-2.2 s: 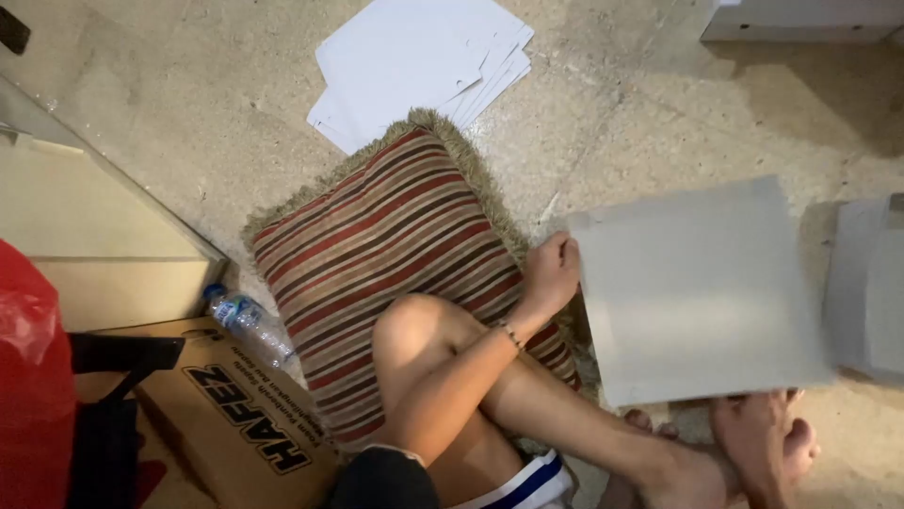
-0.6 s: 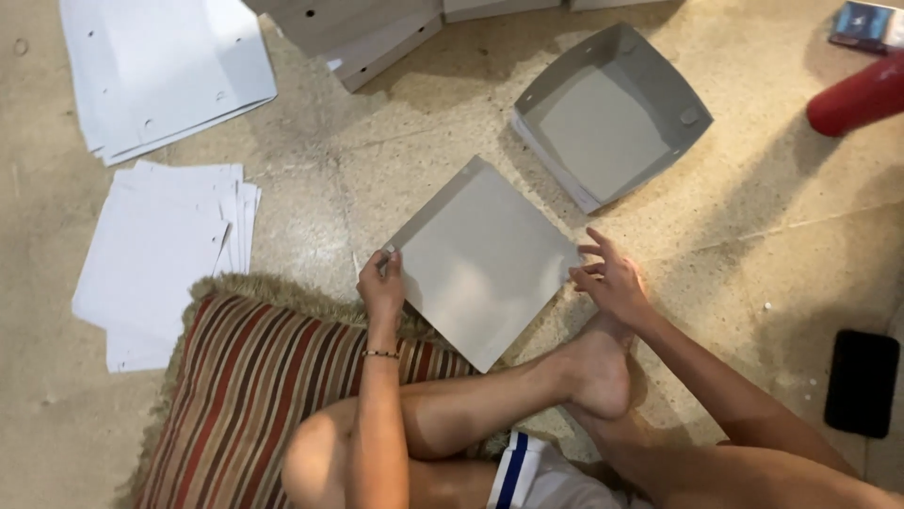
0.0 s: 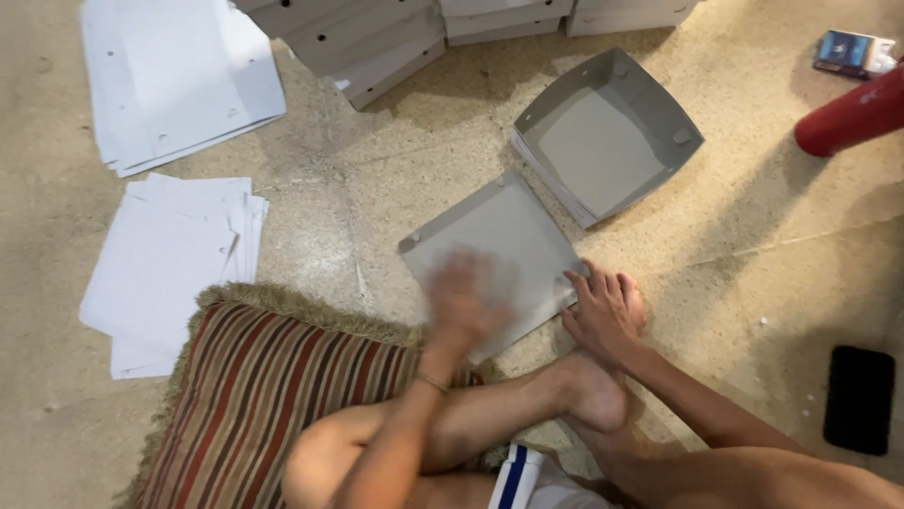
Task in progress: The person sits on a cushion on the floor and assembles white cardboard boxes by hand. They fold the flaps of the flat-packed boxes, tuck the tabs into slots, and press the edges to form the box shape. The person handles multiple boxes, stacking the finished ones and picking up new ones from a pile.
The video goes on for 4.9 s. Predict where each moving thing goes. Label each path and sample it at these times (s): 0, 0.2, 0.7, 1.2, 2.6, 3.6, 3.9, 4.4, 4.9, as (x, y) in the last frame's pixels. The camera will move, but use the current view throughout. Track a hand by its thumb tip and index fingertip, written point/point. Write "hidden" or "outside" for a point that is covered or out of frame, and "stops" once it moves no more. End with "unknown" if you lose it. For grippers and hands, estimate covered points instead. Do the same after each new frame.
shallow white cardboard box lid with grey inside: (494, 254) (493, 250) (488, 244) (487, 244) (522, 230) (528, 246) (531, 247) (534, 257) (535, 242)
left hand: (530, 306)/(501, 255) (542, 346)/(557, 301) (511, 340)/(533, 300) (562, 305)/(552, 300) (588, 273)/(588, 269) (597, 281)/(594, 283) (601, 280)/(602, 282) (614, 287)/(614, 294) (599, 282)/(603, 263)
right hand: (562, 314)/(567, 273) (563, 312)/(573, 264) (567, 290)/(573, 263) (574, 291)/(571, 284) (598, 280)/(597, 275) (612, 283)/(611, 275) (613, 281)/(616, 275) (612, 283)/(617, 284) (604, 301)/(608, 259)

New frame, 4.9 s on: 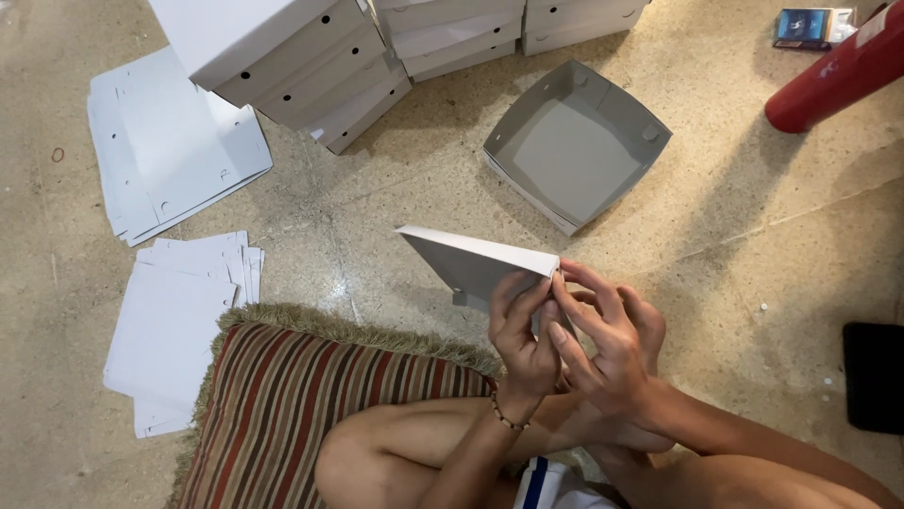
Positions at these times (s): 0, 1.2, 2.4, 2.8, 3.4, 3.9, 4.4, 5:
shallow white cardboard box lid with grey inside: (480, 269) (528, 242) (498, 231) (497, 231) (493, 231) (479, 243) (476, 243) (510, 250)
left hand: (548, 299)/(548, 279) (577, 320)/(572, 321) (547, 279)/(552, 282) (544, 278)/(550, 281) (545, 281)/(549, 283) (545, 279)/(548, 279) (538, 279)/(539, 276) (553, 302)/(553, 274)
right hand: (551, 317)/(550, 276) (590, 240)/(613, 206) (556, 288)/(558, 290) (557, 288)/(556, 291) (554, 292)/(555, 295) (555, 286)/(555, 283) (539, 304)/(540, 297) (586, 252)/(596, 228)

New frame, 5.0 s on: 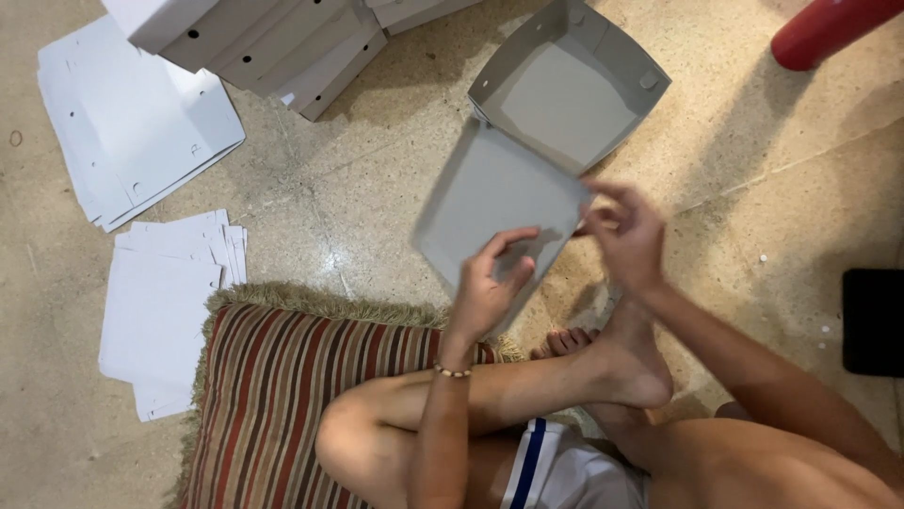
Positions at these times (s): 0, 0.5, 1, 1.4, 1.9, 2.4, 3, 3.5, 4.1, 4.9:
shallow white cardboard box lid with grey inside: (499, 215) (559, 218) (503, 213) (506, 233) (486, 266) (480, 259) (483, 258) (477, 259) (469, 254) (525, 215)
left hand: (546, 268)/(545, 238) (605, 342)/(595, 307) (549, 283)/(538, 284) (509, 286)/(499, 287) (516, 283)/(504, 291) (534, 278)/(525, 280) (538, 279)/(535, 282) (537, 281)/(528, 278) (516, 282)/(517, 263) (584, 304)/(583, 298)
right hand: (580, 213)/(590, 186) (625, 131)/(637, 124) (580, 219)/(571, 207) (532, 285)/(531, 279) (553, 279)/(539, 266) (542, 273)/(537, 264) (543, 270)/(548, 271) (542, 271)/(546, 276) (537, 297)/(521, 253) (576, 195)/(588, 153)

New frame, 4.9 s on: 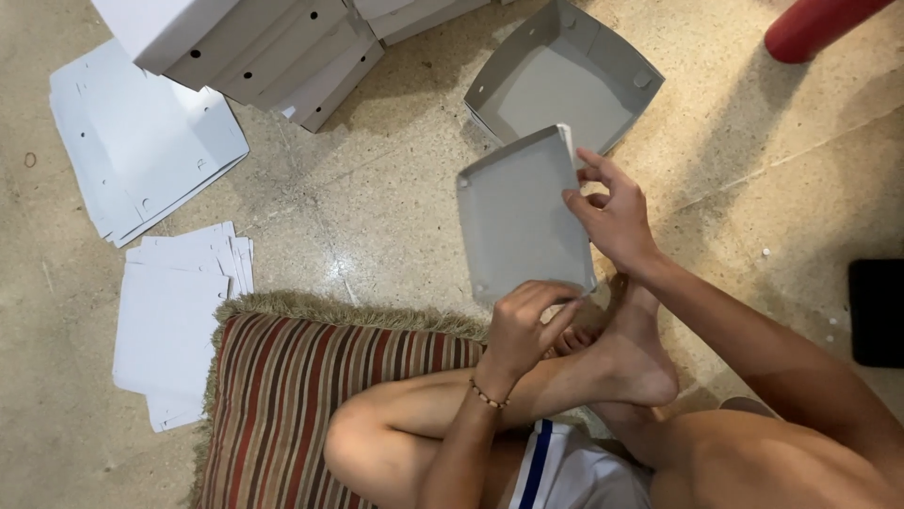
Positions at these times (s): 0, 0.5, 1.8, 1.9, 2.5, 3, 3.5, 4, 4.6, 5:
shallow white cardboard box lid with grey inside: (523, 216) (495, 213) (490, 220) (487, 220) (475, 222) (488, 207) (536, 204) (528, 208) (382, 250) (400, 252)
deep cardboard box base with grey inside: (564, 85) (564, 85) (564, 85) (564, 85) (564, 85) (564, 85) (564, 85) (564, 85) (569, 172) (521, 206)
left hand: (584, 302)/(582, 296) (558, 274)/(558, 279) (559, 284)/(547, 270) (560, 285)/(547, 270) (544, 280)/(535, 263) (515, 280)/(528, 242) (554, 327)/(548, 298) (525, 295)/(528, 300) (286, 324)/(258, 294) (302, 311)/(273, 273)
right hand: (572, 195)/(583, 153) (564, 260)/(562, 263) (559, 278)/(557, 275) (558, 278)/(557, 275) (546, 284)/(539, 281) (547, 263)/(553, 253) (625, 145)/(636, 136) (647, 147)/(635, 140) (550, 261)/(543, 261) (518, 301)/(498, 309)

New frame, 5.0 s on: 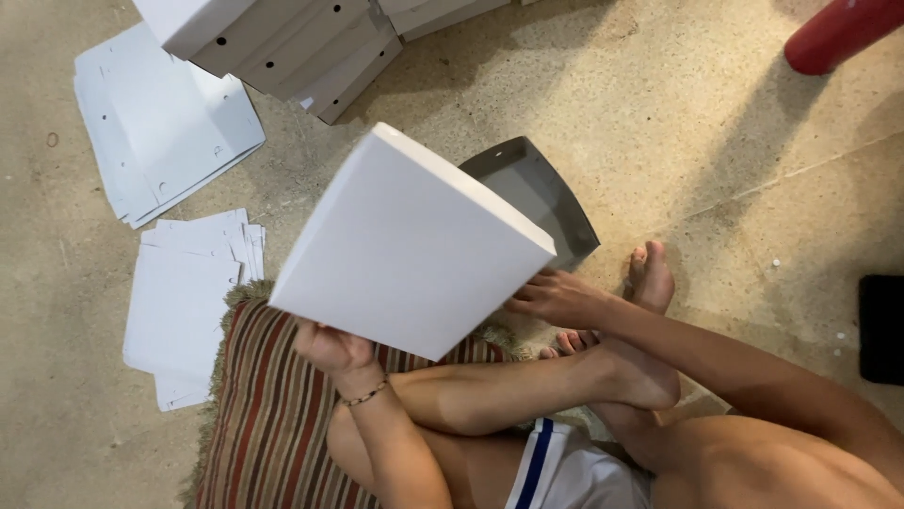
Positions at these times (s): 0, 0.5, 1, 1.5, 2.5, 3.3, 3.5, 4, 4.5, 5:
shallow white cardboard box lid with grey inside: (410, 243) (562, 285) (513, 224) (491, 214) (527, 202) (531, 190) (529, 186) (533, 186) stops
deep cardboard box base with grey inside: (531, 202) (547, 271) (547, 271) (547, 271) (547, 271) (547, 271) (547, 271) hidden hidden hidden
left hand: (312, 297)/(284, 258) (463, 262)/(468, 256) (465, 266)/(432, 246) (441, 235)/(418, 228) (473, 232)/(445, 214) (491, 261)/(474, 259) (489, 254)/(475, 254) (493, 251)/(481, 257) stops
right hand: (523, 298)/(503, 304) (628, 266)/(620, 235) (579, 204)/(585, 171) (545, 191)/(560, 167) (582, 188)/(600, 170) (603, 222)/(615, 215) (597, 229)/(612, 219) (609, 233)/(624, 221) (614, 232)/(628, 219) (617, 230)/(625, 218)

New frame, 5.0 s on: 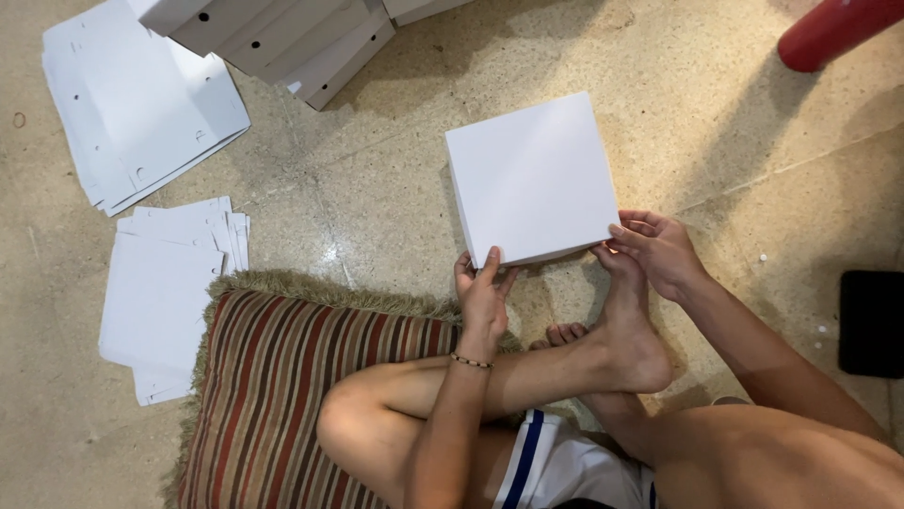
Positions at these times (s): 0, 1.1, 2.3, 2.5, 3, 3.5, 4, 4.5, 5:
shallow white cardboard box lid with grey inside: (533, 180) (526, 175) (509, 173) (509, 171) (506, 167) (503, 157) (519, 206) (527, 246) (527, 250)
deep cardboard box base with grey inside: hidden (532, 248) (525, 255) (524, 250) (527, 239) (517, 235) (529, 281) (518, 170) (519, 173)
left hand: (492, 245)/(475, 251) (509, 235)/(503, 251) (481, 249)/(465, 258) (478, 252)/(464, 258) (469, 246)/(453, 249) (456, 228)/(439, 228) (478, 242)/(452, 240) (459, 219)/(426, 213) (461, 204)/(448, 204)
right hand: (612, 229)/(619, 216) (589, 254)/(597, 236) (585, 194)/(598, 186) (587, 196)/(599, 190) (579, 206)/(593, 195) (576, 197)/(591, 183) (574, 221)/(592, 188) (582, 201)/(595, 177) (573, 182)/(582, 171)

